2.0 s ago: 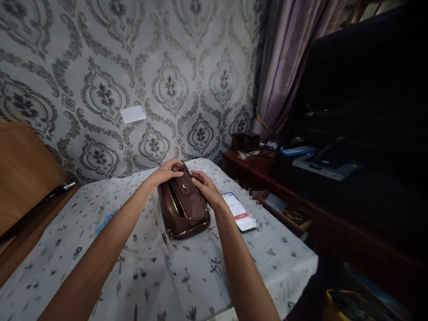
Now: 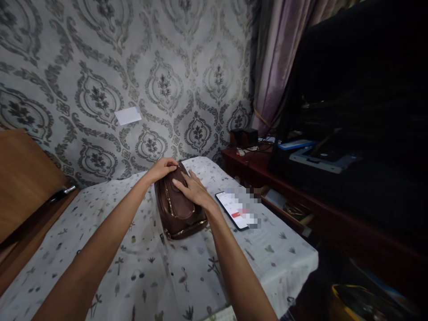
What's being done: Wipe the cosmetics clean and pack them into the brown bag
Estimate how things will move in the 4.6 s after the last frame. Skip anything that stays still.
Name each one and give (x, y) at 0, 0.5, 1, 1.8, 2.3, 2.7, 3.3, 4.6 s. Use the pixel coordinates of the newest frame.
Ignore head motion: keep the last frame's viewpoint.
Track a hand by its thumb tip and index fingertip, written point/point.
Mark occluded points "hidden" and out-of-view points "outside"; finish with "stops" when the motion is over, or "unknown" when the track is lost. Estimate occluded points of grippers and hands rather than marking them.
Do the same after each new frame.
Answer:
left hand: (176, 168)/(179, 167) (177, 166)/(179, 166) (178, 163)/(177, 169) (179, 163)/(178, 170) (179, 163)/(178, 171) (180, 165)/(179, 172) (186, 168)/(182, 176) (167, 165)/(168, 165)
right hand: (173, 181)/(176, 173) (172, 179)/(173, 179) (171, 183)/(178, 176) (183, 178)/(185, 176) (180, 176)/(178, 174) (180, 174)/(178, 182) (195, 171)/(192, 176) (185, 185)/(188, 177)

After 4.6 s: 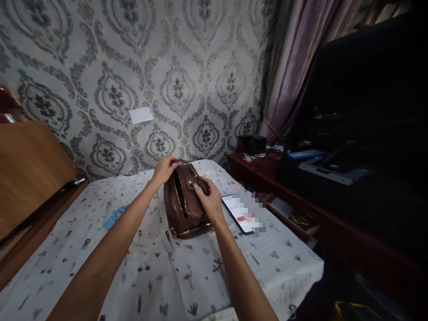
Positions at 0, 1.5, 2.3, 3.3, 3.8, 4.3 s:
left hand: (177, 164)/(178, 164) (186, 209)/(175, 186) (181, 207)/(191, 194) (171, 172)/(175, 171) (172, 170)/(169, 180) (197, 184)/(192, 167)
right hand: (195, 184)/(198, 178) (193, 211)/(207, 184) (194, 209)/(207, 186) (197, 210)/(190, 196) (198, 213)/(188, 201) (195, 211)/(204, 190)

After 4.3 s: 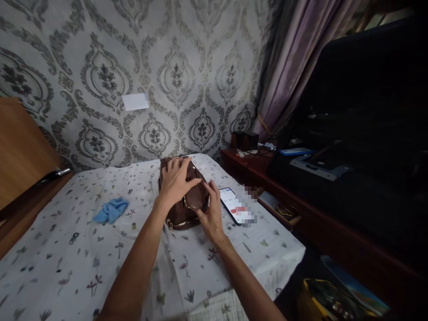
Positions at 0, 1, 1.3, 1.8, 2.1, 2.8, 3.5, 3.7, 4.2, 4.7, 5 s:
left hand: (197, 177)/(192, 159) (193, 194)/(190, 168) (192, 197)/(190, 167) (192, 200)/(190, 169) (190, 199)/(189, 168) (190, 199)/(191, 168) (190, 170)/(193, 171) (191, 168)/(194, 167) (190, 171)/(190, 170) (175, 164)/(175, 171) (176, 163)/(177, 171)
right hand: (193, 204)/(203, 183) (197, 177)/(199, 164) (201, 175)/(197, 161) (203, 191)/(199, 168) (203, 192)/(201, 169) (199, 202)/(207, 180) (194, 204)/(204, 189) stops

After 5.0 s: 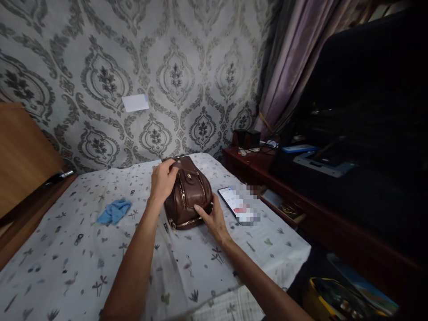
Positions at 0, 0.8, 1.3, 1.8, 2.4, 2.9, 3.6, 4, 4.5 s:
left hand: (177, 164)/(178, 171) (198, 173)/(199, 175) (199, 171)/(200, 175) (178, 176)/(177, 179) (180, 180)/(178, 187) (199, 186)/(202, 177) (203, 175)/(200, 184) (206, 181)/(199, 188) (207, 181)/(200, 189)
right hand: (196, 204)/(206, 190) (196, 205)/(206, 189) (196, 205)/(206, 189) (193, 206)/(206, 188) (193, 205)/(205, 187) (202, 201)/(205, 189) (197, 197)/(204, 189) stops

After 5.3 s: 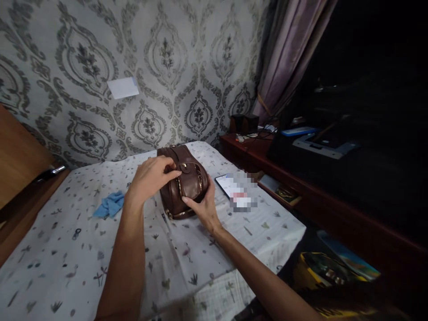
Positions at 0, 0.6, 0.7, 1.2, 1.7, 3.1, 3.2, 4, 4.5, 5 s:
left hand: (178, 170)/(174, 173) (179, 174)/(165, 181) (178, 170)/(164, 178) (181, 179)/(165, 183) (200, 178)/(201, 174) (186, 177)/(184, 174) (182, 179)/(178, 183) (178, 194)/(186, 188) (201, 178)/(201, 181) (202, 184)/(203, 187)

